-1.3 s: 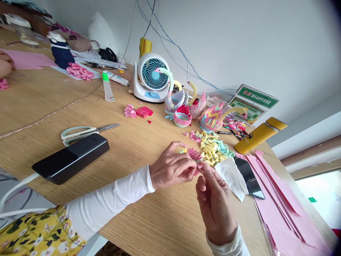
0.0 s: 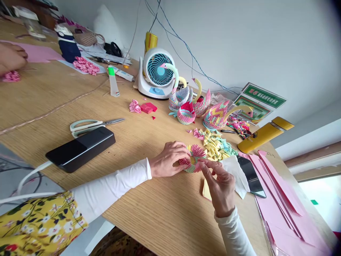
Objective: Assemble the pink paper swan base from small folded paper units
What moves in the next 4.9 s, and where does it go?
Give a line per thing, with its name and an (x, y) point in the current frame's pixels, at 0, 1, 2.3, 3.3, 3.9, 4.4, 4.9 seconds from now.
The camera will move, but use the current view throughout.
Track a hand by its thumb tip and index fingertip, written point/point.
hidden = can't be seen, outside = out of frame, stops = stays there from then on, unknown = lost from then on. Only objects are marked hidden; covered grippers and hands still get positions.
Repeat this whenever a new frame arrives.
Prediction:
pink ring-shaped paper swan base: (193, 158) (197, 147) stops
small pink folded paper unit: (201, 162) (204, 153) (200, 155) (199, 156) (199, 156) (199, 155) (197, 153)
left hand: (189, 166)/(189, 164) (195, 154)/(195, 153) (192, 157)/(196, 154) (194, 156)/(196, 154) (194, 157)/(196, 154) (194, 156)/(196, 154) (192, 158)/(195, 152)
right hand: (202, 166)/(200, 162) (209, 153)/(206, 150) (200, 155)/(200, 152) (200, 156)/(200, 152) (201, 155)/(200, 152) (200, 155)/(198, 152) (198, 156)/(196, 153)

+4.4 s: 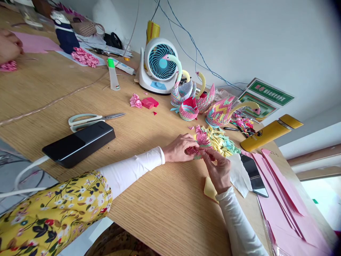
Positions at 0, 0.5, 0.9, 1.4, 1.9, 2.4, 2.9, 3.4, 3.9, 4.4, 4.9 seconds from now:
pink ring-shaped paper swan base: (199, 144) (198, 144) (198, 144) (199, 144) (200, 145) (204, 153) stops
small pink folded paper unit: hidden hidden hidden hidden hidden hidden (204, 132) (217, 136) (224, 168) stops
left hand: (196, 154)/(198, 151) (194, 155)/(197, 149) (194, 155)/(197, 149) (192, 155)/(197, 148) (193, 154)/(197, 148) (196, 163)/(200, 160) (197, 163)/(200, 160) (199, 162)/(202, 155) (189, 157)/(198, 150) (193, 151)/(196, 152) (194, 154)/(197, 152)
right hand: (203, 153)/(200, 149) (200, 153)/(199, 150) (198, 154)/(197, 151) (196, 156)/(198, 150) (195, 155)/(196, 150) (214, 137)/(211, 134) (207, 133)/(203, 132) (220, 137)/(218, 136) (226, 169)/(225, 164) stops

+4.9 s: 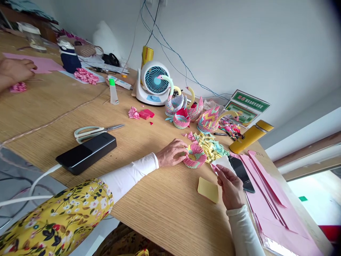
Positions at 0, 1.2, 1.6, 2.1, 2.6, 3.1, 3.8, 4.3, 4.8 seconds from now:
small pink folded paper unit: (215, 169) (214, 168) (211, 167) (197, 166) (200, 159) (198, 161) (197, 162) (200, 163) (200, 163)
left hand: (187, 157)/(189, 156) (189, 161)/(189, 156) (191, 162)/(191, 154) (198, 171)/(201, 166) (198, 157)/(198, 162) (199, 160)/(198, 165) (196, 165)/(195, 167) (197, 165)/(198, 165) (196, 164)/(198, 163)
right hand: (216, 169)/(216, 166) (215, 168)/(215, 165) (212, 167)/(211, 165) (201, 166)/(201, 165) (203, 163)/(200, 156) (202, 162)/(198, 159) (200, 162)/(199, 160) (203, 164)/(202, 163) (201, 165)/(201, 163)

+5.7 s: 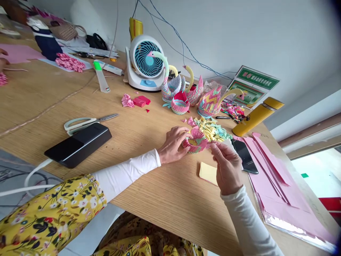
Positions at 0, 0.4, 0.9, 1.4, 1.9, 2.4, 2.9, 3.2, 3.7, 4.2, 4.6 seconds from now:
small pink folded paper unit: (209, 146) (200, 145) (199, 145) (198, 145) (197, 146) (197, 146) (197, 147) (196, 147) (196, 147) (196, 148) (199, 144)
left hand: (191, 148)/(192, 139) (194, 150)/(194, 146) stops
right hand: (212, 146)/(213, 143) (202, 145)/(202, 142) (201, 145)/(201, 143) (199, 145)/(198, 144) (198, 147)/(197, 145) (199, 146)/(198, 145) (197, 147)/(197, 145) (197, 146)/(197, 145) (194, 148)/(194, 145) (193, 148)/(193, 146) (201, 145)/(199, 144)

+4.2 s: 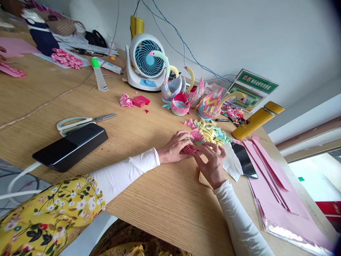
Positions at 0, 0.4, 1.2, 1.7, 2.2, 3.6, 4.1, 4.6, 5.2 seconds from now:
small pink folded paper unit: (196, 151) (200, 148) (198, 150) (197, 150) (197, 150) (207, 145) (207, 148) (204, 150) (202, 152)
left hand: (194, 156)/(193, 148) (192, 155)/(195, 149) (194, 154)/(195, 150) (194, 154)/(196, 150) (194, 154)/(195, 150) (196, 154)/(197, 146) (206, 150)/(205, 149) (202, 149)/(201, 151) (199, 153)/(200, 152)
right hand: (193, 151)/(193, 149) (201, 149)/(199, 147) (200, 150)/(197, 148) (200, 150)/(198, 147) (199, 151)/(197, 149) (210, 146)/(209, 144) (213, 150)/(212, 148) (207, 151)/(206, 149) (203, 153)/(204, 151)

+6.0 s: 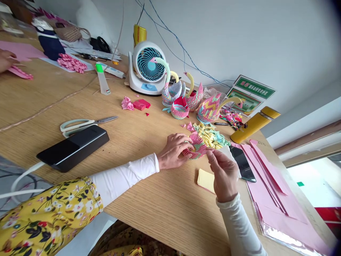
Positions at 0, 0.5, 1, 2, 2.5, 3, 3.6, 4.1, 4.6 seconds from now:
small pink folded paper unit: (205, 151) (197, 153) (196, 153) (196, 154) hidden hidden hidden hidden hidden
left hand: (192, 156)/(193, 151) (193, 155)/(192, 152) (192, 156)/(192, 151) (189, 154)/(191, 153) (193, 159)/(192, 151) (193, 158)/(191, 150) (192, 158)/(192, 151) (192, 157)/(191, 150) (190, 161)/(188, 132)
right hand: (209, 153)/(207, 149) (197, 154)/(195, 151) (196, 154)/(194, 151) (197, 155)/(195, 152) (195, 155)/(192, 152) (193, 155)/(191, 151) (191, 155)/(192, 151) (193, 155)/(191, 151) (194, 158)/(192, 153)

